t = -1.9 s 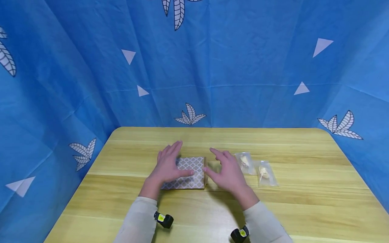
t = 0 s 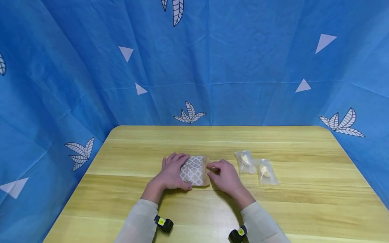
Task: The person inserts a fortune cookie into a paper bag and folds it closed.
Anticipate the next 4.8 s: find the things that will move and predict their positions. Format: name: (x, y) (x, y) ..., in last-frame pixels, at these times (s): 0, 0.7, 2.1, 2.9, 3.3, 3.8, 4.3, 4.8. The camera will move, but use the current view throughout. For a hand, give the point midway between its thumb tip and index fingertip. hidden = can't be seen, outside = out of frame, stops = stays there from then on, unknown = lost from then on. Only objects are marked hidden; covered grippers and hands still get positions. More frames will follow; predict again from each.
right hand: (209, 170) (205, 167) (209, 167) (211, 163) (221, 157) (240, 158) (245, 161) (245, 160)

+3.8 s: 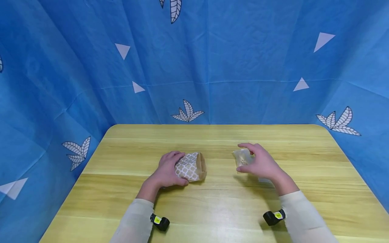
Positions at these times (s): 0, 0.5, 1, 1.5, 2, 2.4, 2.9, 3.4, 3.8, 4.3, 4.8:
fortune cookie in clear wrapper: (243, 159) (244, 160) (243, 160) (242, 160) (243, 160) (242, 161) (242, 161) (241, 159) (237, 158) (228, 159) (218, 162)
right hand: (238, 156) (243, 160) (243, 159) (245, 160) (245, 161) (246, 162) (247, 162) (246, 159) (241, 159) (232, 159) (223, 162)

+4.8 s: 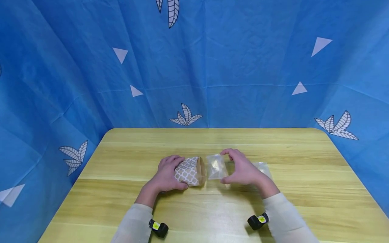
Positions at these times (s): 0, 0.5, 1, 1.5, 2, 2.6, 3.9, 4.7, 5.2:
fortune cookie in clear wrapper: (216, 167) (210, 169) (209, 169) (206, 170) (204, 171) (204, 171) (201, 171) stops
right hand: (221, 167) (214, 169) (214, 168) (209, 170) (208, 171) (213, 168) (208, 169) (204, 170) (201, 170)

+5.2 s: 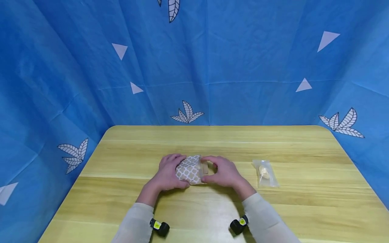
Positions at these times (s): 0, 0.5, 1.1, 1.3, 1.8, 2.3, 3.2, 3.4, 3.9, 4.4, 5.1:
right hand: (202, 168) (202, 171) (218, 162) (226, 161) (251, 163) (262, 169) (265, 171) (267, 173) (266, 175) stops

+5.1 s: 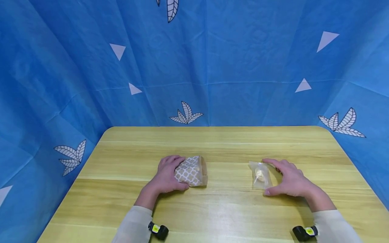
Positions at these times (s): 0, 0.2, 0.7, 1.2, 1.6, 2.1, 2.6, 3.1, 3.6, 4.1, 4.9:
fortune cookie in clear wrapper: (260, 176) (260, 176) (261, 177) (262, 176) (257, 174) (250, 172) (238, 172) (226, 171) (218, 171) (212, 172) (210, 169)
right hand: (263, 174) (263, 174) (264, 176) (265, 177) (260, 176) (252, 172) (241, 171) (229, 171) (222, 170) (217, 170) (215, 169)

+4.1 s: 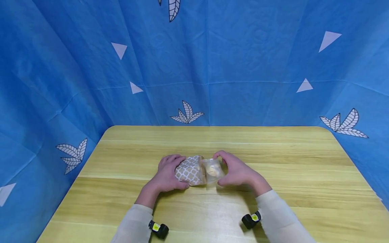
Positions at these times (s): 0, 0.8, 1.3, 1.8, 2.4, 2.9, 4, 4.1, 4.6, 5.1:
fortune cookie in clear wrapper: (212, 171) (210, 169) (208, 170) (208, 170) (209, 169) (207, 170) (207, 171) (207, 171) (206, 169) (203, 169)
right hand: (218, 170) (216, 169) (212, 170) (213, 170) (214, 169) (208, 171) (215, 171) (215, 170) (213, 167) (208, 167)

